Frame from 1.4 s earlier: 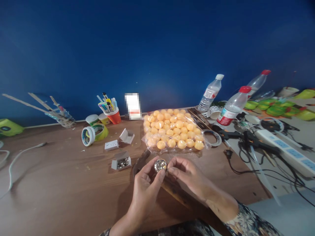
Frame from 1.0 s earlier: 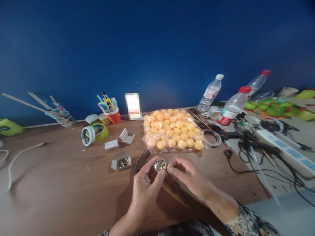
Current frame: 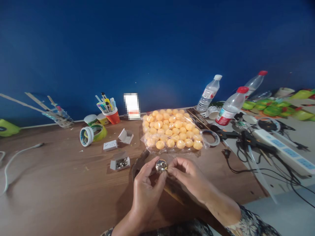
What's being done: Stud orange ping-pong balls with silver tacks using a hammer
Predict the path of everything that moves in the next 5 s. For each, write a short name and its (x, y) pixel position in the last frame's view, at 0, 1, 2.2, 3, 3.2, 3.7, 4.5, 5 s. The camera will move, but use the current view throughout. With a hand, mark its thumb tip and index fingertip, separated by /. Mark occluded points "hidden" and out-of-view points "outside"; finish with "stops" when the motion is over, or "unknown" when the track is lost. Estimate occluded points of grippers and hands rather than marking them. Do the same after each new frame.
silver tack-studded ball: (161, 167) (163, 164) (153, 176) (159, 168) (156, 165) (151, 174) (160, 172) (159, 175)
left hand: (164, 172)/(159, 158) (165, 166)/(161, 154) (147, 156)/(152, 166) (150, 155)/(158, 155) (150, 154)/(157, 154) (148, 154)/(151, 168) (152, 157)/(165, 160) (154, 158)/(164, 161)
right hand: (166, 168)/(171, 172) (167, 165)/(166, 160) (177, 160)/(179, 149) (175, 162)/(174, 154) (174, 162)/(172, 155) (175, 162)/(173, 157) (163, 179)/(158, 167) (165, 180)/(153, 170)

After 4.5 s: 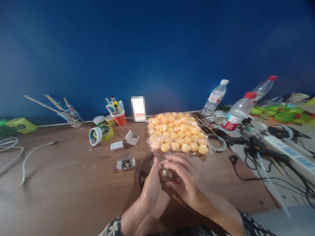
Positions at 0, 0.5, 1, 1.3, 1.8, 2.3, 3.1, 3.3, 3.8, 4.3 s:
silver tack-studded ball: (165, 173) (164, 176) (162, 184) (165, 173) (156, 174) (159, 147) (161, 149) (159, 150) (159, 152) (158, 153)
left hand: (158, 158)/(170, 162) (160, 159)/(169, 162) (158, 161)/(167, 169) (158, 157)/(170, 158) (150, 156)/(160, 159) (154, 144)/(158, 142) (159, 152)/(156, 141) (160, 153)/(157, 143) (163, 158)/(157, 144) (162, 160)/(158, 145)
right hand: (169, 180)/(164, 168) (170, 182)/(159, 170) (165, 185)/(155, 181) (167, 180)/(163, 167) (158, 179)/(150, 171) (160, 151)/(158, 141) (164, 149)/(161, 144) (163, 149)/(159, 147) (163, 150)/(158, 151) (162, 151)/(156, 152)

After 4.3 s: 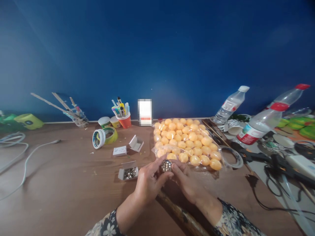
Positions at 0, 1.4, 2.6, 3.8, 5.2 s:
left hand: (171, 175)/(165, 156) (167, 166)/(164, 154) (161, 159)/(159, 154) (168, 166)/(165, 156) (166, 165)/(165, 159)
right hand: (171, 164)/(163, 164) (166, 170)/(168, 156) (175, 160)/(170, 158) (174, 162)/(166, 161) (173, 162)/(166, 159)

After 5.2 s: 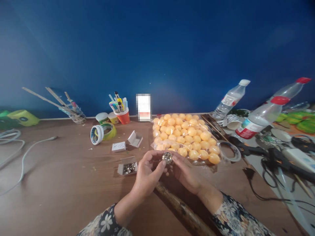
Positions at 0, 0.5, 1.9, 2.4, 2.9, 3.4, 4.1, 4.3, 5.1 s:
silver tack-studded ball: (167, 159) (168, 158) (151, 164) (150, 162) (151, 164) (152, 165) (161, 154) (165, 159) (158, 172)
left hand: (165, 160)/(164, 155) (164, 161)/(166, 160) (164, 161)/(159, 155) (163, 160)/(157, 159) (160, 162)/(158, 164) (161, 164)/(159, 165) (157, 154)/(164, 151) (163, 157)/(170, 156) (157, 171)/(158, 163)
right hand: (172, 156)/(164, 154) (172, 158)/(165, 154) (171, 156)/(162, 166) (171, 156)/(163, 158) (168, 160)/(164, 160) (167, 161)/(164, 161) (170, 162)/(171, 152) (167, 167)/(168, 154) (154, 192)/(154, 178)

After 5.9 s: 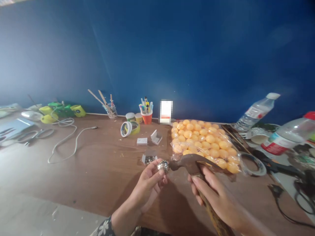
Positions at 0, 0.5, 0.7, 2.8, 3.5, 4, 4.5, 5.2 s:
silver tack-studded ball: (163, 167) (175, 164) (178, 165) (181, 166) (183, 168) (182, 166) (185, 167) (185, 168)
wooden-handled claw hammer: (202, 185) (219, 188) (217, 189) (224, 189) (225, 189) stops
left hand: (163, 169)/(161, 161) (174, 165)/(175, 161) (176, 166)/(178, 162) (184, 173)/(178, 157) (187, 177)/(182, 161) (187, 171)/(181, 158) (187, 172)/(183, 158) (189, 172)/(184, 160)
right hand: (193, 175)/(189, 174) (211, 181)/(205, 178) (210, 180)/(204, 180) (215, 182)/(211, 186) unknown

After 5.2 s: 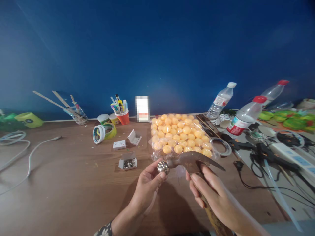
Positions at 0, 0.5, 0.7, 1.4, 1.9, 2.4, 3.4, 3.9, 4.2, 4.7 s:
left hand: (165, 172)/(162, 160) (161, 167)/(161, 158) (162, 166)/(163, 160) (159, 165)/(162, 159) (162, 166)/(165, 165) (165, 169)/(165, 159) (162, 165)/(165, 165) (159, 164)/(161, 163) stops

